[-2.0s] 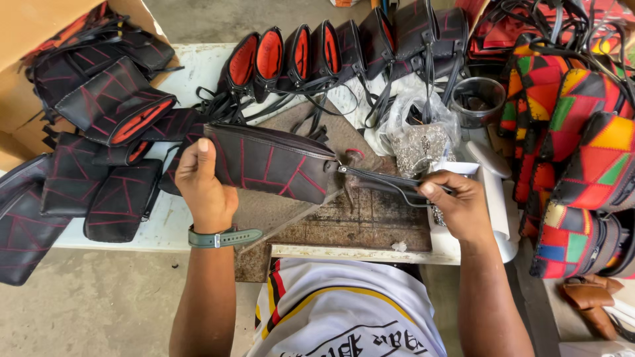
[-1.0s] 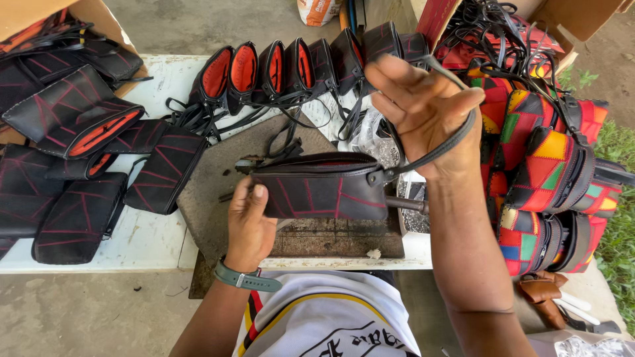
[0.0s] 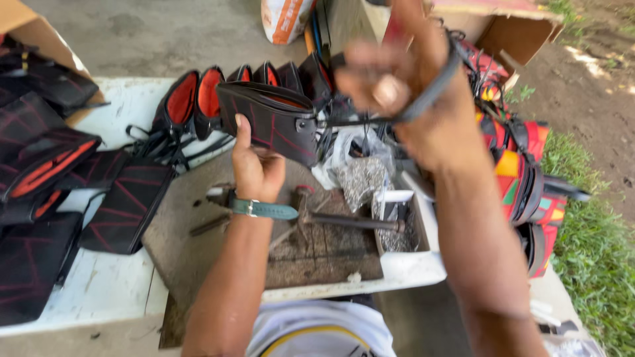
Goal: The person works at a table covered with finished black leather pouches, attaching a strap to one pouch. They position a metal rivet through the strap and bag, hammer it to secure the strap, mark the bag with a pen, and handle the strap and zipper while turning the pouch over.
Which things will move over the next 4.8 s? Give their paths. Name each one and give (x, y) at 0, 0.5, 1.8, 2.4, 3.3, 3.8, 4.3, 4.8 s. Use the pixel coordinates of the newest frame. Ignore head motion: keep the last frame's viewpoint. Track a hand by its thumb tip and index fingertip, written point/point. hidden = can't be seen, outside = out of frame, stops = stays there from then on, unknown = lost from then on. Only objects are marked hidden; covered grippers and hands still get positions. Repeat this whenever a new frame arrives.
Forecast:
black leather pouch with wrist strap: (270, 119) (332, 38) (334, 87) stops
black leather pouch with red stitching, strapless: (127, 206) (127, 206) (127, 206) (129, 172) (263, 270) (291, 253) (271, 239) (258, 222)
left hand: (235, 120)/(253, 105) (321, 19)/(300, 15) (144, 196)/(81, 156) (154, 197)/(110, 161) (260, 312)/(234, 228) (290, 294)/(282, 264) (255, 258)/(261, 248) (244, 243)/(252, 221)
right hand: (393, 101)/(403, 35) (385, 143)/(375, 113) (310, 261)/(301, 239) (310, 265)/(300, 249) (283, 281)/(272, 247) (341, 246)/(351, 204) (379, 193)/(386, 182) (400, 224)/(400, 204)

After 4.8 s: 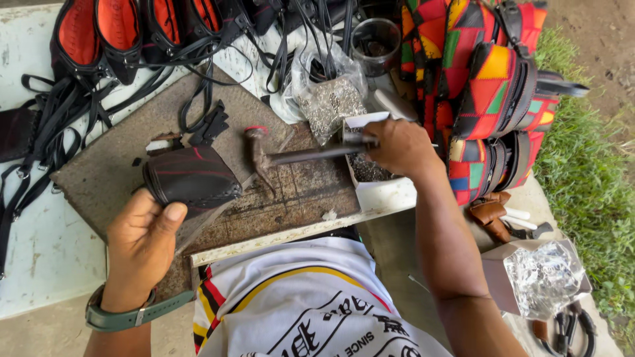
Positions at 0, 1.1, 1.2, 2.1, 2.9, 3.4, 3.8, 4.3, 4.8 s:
black leather pouch with red stitching, strapless: (192, 178) (205, 180) (207, 180) (209, 181) (210, 181) (207, 178) (206, 157) (215, 156) (221, 161)
metal hammer with red-rimmed head: (301, 156) (286, 140) stops
clear ballpoint pen: hidden (375, 133) (387, 127) (353, 147) (370, 138) (362, 121) (327, 133) (267, 175) (285, 171)
small black leather tab template: hidden hidden hidden hidden hidden (357, 137) (279, 145) (214, 172) (226, 166)
left hand: (181, 206)/(187, 178) (197, 213)/(201, 187) (199, 212)/(203, 191) (203, 216)/(205, 198) (204, 216)/(206, 200) (202, 207)/(206, 196) (206, 179)/(204, 152) (219, 175)/(219, 159) (191, 167)/(219, 152)
right hand: (369, 154)/(368, 132) (379, 150)/(378, 141) (383, 149)/(382, 140) (358, 164)/(355, 148) (380, 159)/(364, 132) (355, 142)/(355, 131) (299, 140)/(308, 132) (234, 182)/(235, 178) (246, 177)/(265, 166)

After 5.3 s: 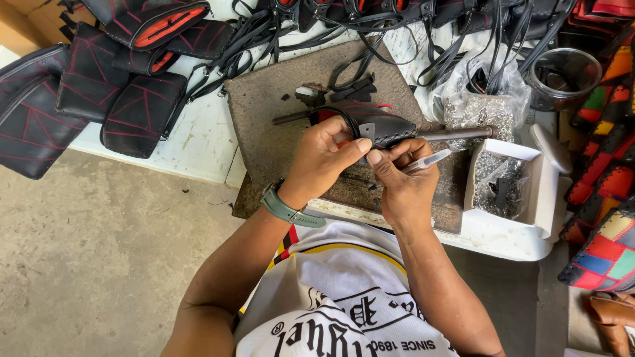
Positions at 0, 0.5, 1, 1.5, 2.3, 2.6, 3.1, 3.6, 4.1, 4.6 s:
black leather pouch with red stitching, strapless: (365, 126) (365, 125) (359, 126) (363, 129) (347, 121) (353, 124) (357, 125) (359, 124) (366, 124) (368, 127)
clear ballpoint pen: (415, 166) (409, 172) (434, 183) (529, 183) (449, 195) (452, 199) (453, 206) (457, 205) (470, 211) (422, 223)
small black leather tab template: (367, 134) (364, 132) (358, 136) (361, 133) (376, 150) (380, 152) (382, 152) (385, 154) (387, 139) (383, 139)
left hand: (365, 145)/(368, 133) (366, 135)/(368, 129) (359, 143)/(361, 135) (365, 137)/(366, 132) (376, 155)/(373, 155) (377, 159)/(375, 160) (384, 158)/(376, 162) (386, 162)/(385, 159) (385, 139)/(378, 139) (384, 143)/(379, 137)
right hand: (374, 156)/(395, 152) (373, 165)/(374, 166) (412, 161)/(394, 160) (461, 166)/(474, 164) (403, 161)/(407, 160) (406, 165)/(412, 164) (409, 166)/(415, 165) (404, 171)/(414, 167) (412, 185)/(421, 182) (396, 193)/(396, 184)

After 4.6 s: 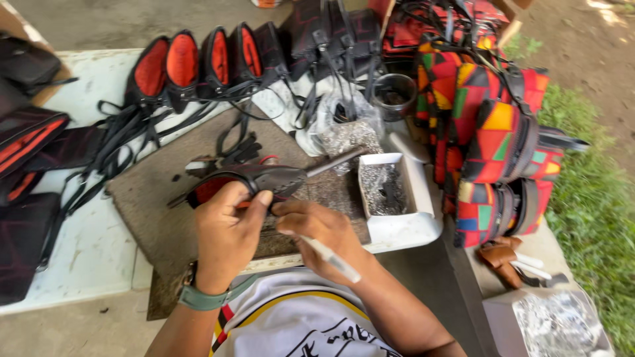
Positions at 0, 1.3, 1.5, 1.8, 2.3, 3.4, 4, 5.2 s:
black leather pouch with red stitching, strapless: (248, 184) (245, 181) (247, 182) (249, 186) (255, 187) hidden hidden (293, 211)
clear ballpoint pen: (319, 250) (369, 211) (354, 208) (352, 225) (371, 207) (388, 128) (359, 156) (365, 160)
small black leather tab template: (265, 190) (279, 192) (284, 197) (284, 202) (281, 205) (392, 166) hidden (386, 164)
left hand: (267, 193)/(262, 190) (275, 198)/(273, 196) (280, 204)/(277, 203) (285, 206)/(280, 209) (280, 210)/(278, 208) (222, 201)/(220, 221) (216, 209)/(210, 230) (204, 275)/(188, 213)
right hand: (291, 232)/(283, 226) (313, 208)/(317, 203) (305, 203)/(311, 197) (303, 211)/(306, 205) (311, 209)/(320, 199) (386, 152)/(403, 151) (355, 169)/(366, 142) (330, 235)/(326, 230)

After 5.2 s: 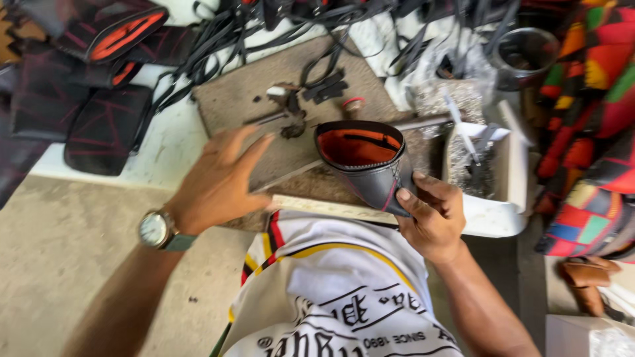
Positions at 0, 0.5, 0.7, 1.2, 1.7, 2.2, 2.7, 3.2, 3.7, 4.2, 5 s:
black leather pouch with red stitching, strapless: (367, 164) (384, 144) (376, 150) (381, 166) (338, 237) (342, 231) (342, 220) (338, 219) (334, 217) (324, 227) (356, 245)
worn gray square punching mat: (286, 114) (277, 123) (275, 125) (261, 145) (264, 140) (289, 122) (297, 115) (297, 115) (297, 115) (297, 115) (293, 136)
left hand: (268, 202)/(266, 138) (260, 237)/(259, 176) (257, 234)/(256, 187) (248, 246)/(237, 205) (268, 168)/(251, 135) (285, 146)/(274, 117) (297, 91)/(307, 89) (291, 93)/(296, 87) (336, 90)/(330, 89) (231, 64)/(236, 49) (255, 133)/(239, 112)
right hand: (398, 199)/(399, 193) (400, 189)/(408, 180) (392, 198)/(395, 186) (404, 196)/(425, 188) (369, 271)/(397, 241) (368, 263)/(392, 233) (363, 256)/(386, 225) (360, 253)/(382, 220) (356, 249)/(376, 218) (343, 262)/(357, 241) (396, 277)/(431, 260)

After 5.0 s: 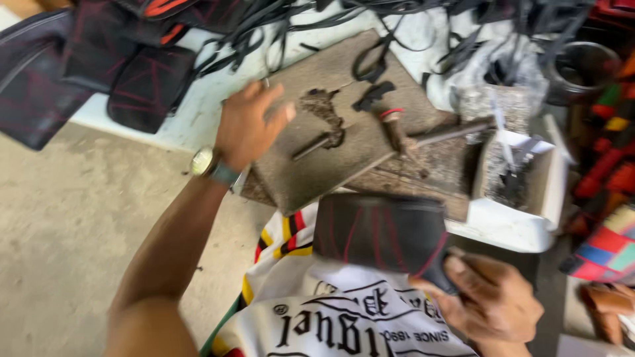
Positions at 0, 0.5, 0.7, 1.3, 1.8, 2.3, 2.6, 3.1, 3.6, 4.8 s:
black leather pouch with red stitching, strapless: (381, 236) (460, 130) (453, 134) (347, 247) (286, 268) (278, 262) (279, 235) (278, 228) (275, 225) (267, 218)
worn gray square punching mat: (327, 121) (314, 125) (319, 126) (319, 140) (319, 139) (313, 139) (315, 135) (298, 127) stops
thin metal hole punch: (266, 84) (252, 91) (247, 93) (233, 99) (239, 96) (239, 85) (241, 84) (240, 109) (239, 138) (242, 173)
left hand: (292, 113)/(280, 89) (307, 117)/(300, 91) (293, 95)/(265, 55) (278, 125)/(247, 114) (278, 127)/(247, 110) (277, 115)/(249, 94) (273, 118)/(248, 99) (227, 89)/(221, 61) (263, 148)/(258, 143) (254, 178)/(255, 175)
right hand: (417, 273)/(457, 261) (464, 181)/(462, 180) (460, 182)/(459, 182) (378, 292)/(411, 275) (339, 291)/(336, 270) (320, 295)/(298, 272) (307, 267)/(291, 249) (301, 268)/(292, 240) (290, 264)/(280, 222) (284, 246)/(269, 222)

